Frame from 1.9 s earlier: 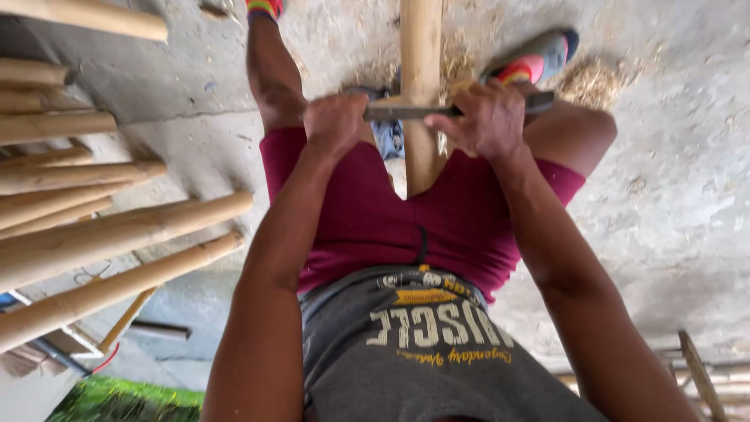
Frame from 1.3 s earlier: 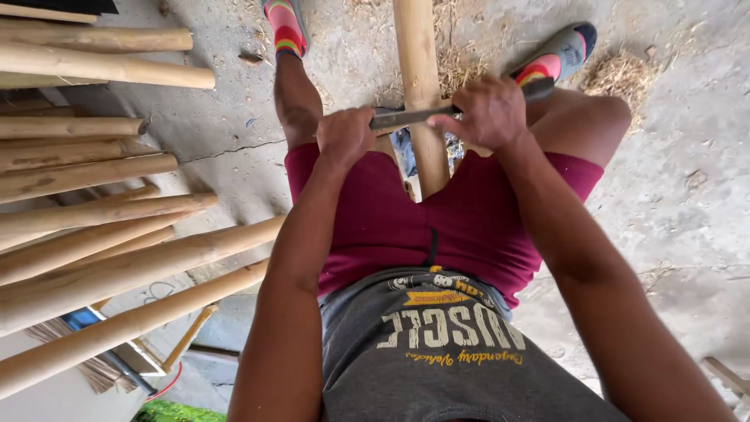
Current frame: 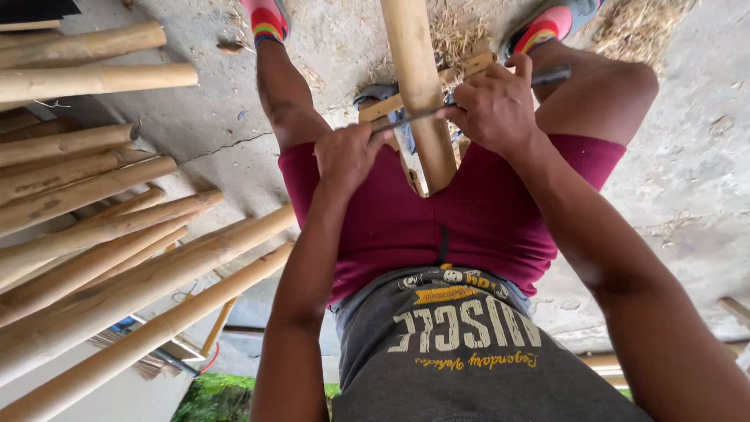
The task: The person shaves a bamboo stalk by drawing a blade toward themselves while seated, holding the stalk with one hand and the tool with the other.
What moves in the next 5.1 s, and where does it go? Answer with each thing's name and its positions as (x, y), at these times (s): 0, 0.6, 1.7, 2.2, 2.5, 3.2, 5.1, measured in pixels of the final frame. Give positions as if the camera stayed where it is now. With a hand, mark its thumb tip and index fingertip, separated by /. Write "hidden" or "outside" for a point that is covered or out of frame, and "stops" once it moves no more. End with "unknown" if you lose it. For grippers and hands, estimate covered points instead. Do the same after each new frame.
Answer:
long metal blade with black handle: (424, 115) (424, 132) (416, 112) (417, 102) outside (419, 113) outside
left hand: (392, 130)/(367, 138) (390, 155)/(367, 161) (388, 137)/(361, 143) (387, 121)/(362, 126) (373, 17)/(340, 23) (390, 135)/(364, 140) unknown
right hand: (436, 110)/(465, 101) (431, 126)/(452, 117) (428, 106)/(452, 94) (435, 95)/(462, 89) outside (432, 112)/(461, 101) outside

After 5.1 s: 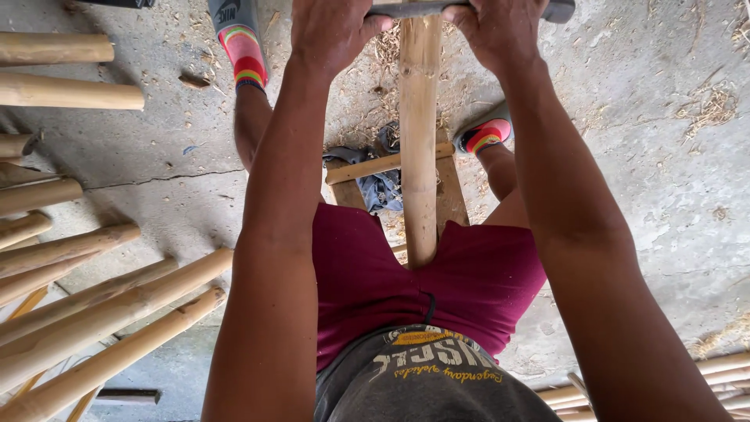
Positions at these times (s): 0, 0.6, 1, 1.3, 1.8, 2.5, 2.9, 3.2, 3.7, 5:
long metal blade with black handle: (424, 7) (417, 119) (414, 199) (411, 203) (421, 44) (422, 77) (421, 160) (419, 193) (500, 99) (415, 24)
thick pale bamboo stalk: (418, 111) (418, 111) (418, 111) (418, 111) (418, 111) (418, 111) (418, 111) (418, 111) (414, 133) (396, 108)
right hand: (454, 13)/(466, 4) (431, 120)/(452, 120) (427, 201)/(441, 193) (424, 206)/(441, 198) (432, 54)/(446, 53) (431, 83)/(448, 81) (430, 162)/(448, 156) (428, 197)/(445, 190) (495, 127)/(501, 141) (387, 69)/(408, 66)

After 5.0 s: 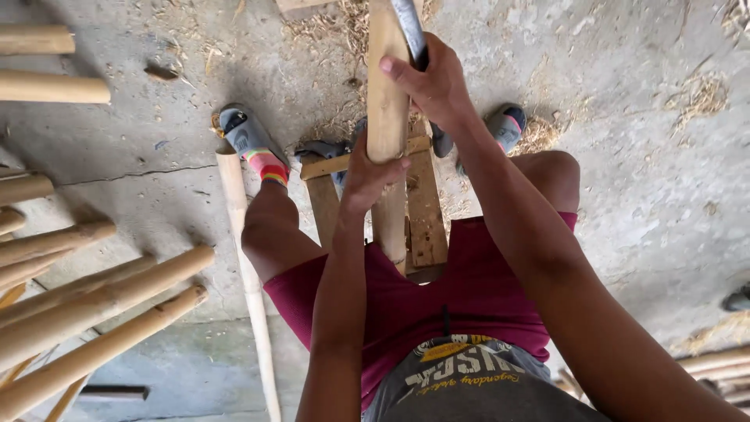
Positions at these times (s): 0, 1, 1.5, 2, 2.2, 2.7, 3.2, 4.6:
long metal blade with black handle: (408, 23) (435, 34) (419, 42) (382, 127) (383, 199) (382, 167) (389, 195) (434, 184)
thick pale bamboo stalk: (388, 105) (397, 101) (385, 172) stops
left hand: (407, 162)/(382, 129) (420, 161)/(363, 125) (344, 118)/(295, 98) (283, 127)/(309, 131) (286, 190)/(313, 194) (282, 147)/(306, 157) (299, 185)/(319, 192) (390, 188)/(363, 181)
right hand: (381, 66)/(400, 65) (439, 57)/(447, 73) (428, 65)/(446, 70) (413, 126)/(422, 132) (414, 189)/(430, 189) (412, 164)/(434, 168) (420, 198)/(437, 195) (487, 192)/(519, 189)

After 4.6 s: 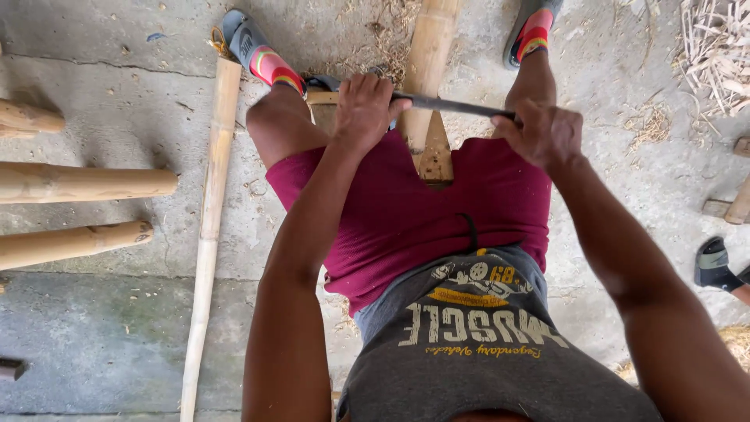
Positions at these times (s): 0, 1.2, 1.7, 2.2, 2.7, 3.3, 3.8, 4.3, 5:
long metal blade with black handle: (449, 105) (457, 71) (442, 122) (413, 103) (419, 65) (408, 80) (435, 44) (454, 94) (473, 57)
left hand: (409, 101)/(382, 93) (413, 66)/(387, 54) (393, 112)/(370, 104) (380, 97)/(354, 91) (377, 66)/(349, 67) (371, 83)/(349, 78) (385, 48)/(358, 47) (411, 89)/(386, 78) (396, 54)/(392, 27)
right hand: (495, 119)/(522, 123) (498, 89)/(526, 99) (473, 125)/(498, 139) (446, 106)/(458, 112) (451, 72)/(461, 75) (440, 87)/(450, 91) (474, 55)/(490, 61) (494, 110)/(508, 116) (528, 75)/(545, 75)

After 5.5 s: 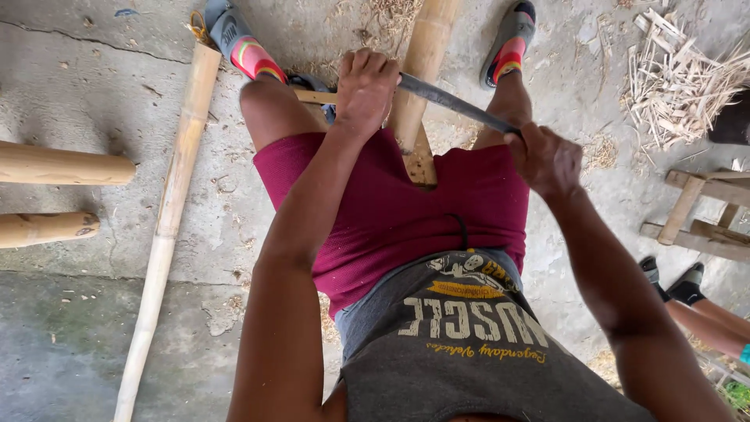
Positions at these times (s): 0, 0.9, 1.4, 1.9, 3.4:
long metal blade with black handle: (459, 105) (458, 76) (434, 121) (454, 37) (449, 90)
left hand: (394, 78)/(389, 75) (391, 36)/(387, 39) (369, 94)/(360, 97) unknown
right hand: (507, 131)/(525, 142) (501, 105)/(513, 114) (477, 141)/(496, 154) (502, 72)/(517, 88) (494, 125)/(511, 136)

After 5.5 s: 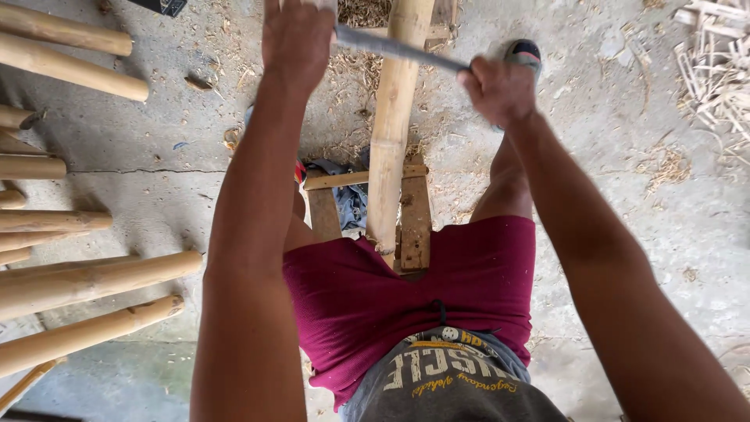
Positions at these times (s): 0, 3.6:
long metal blade with black handle: (404, 50) (404, 23)
left hand: (318, 20)/(322, 24) (338, 2)/outside
right hand: (459, 73)/(478, 83) (445, 49)/(453, 45)

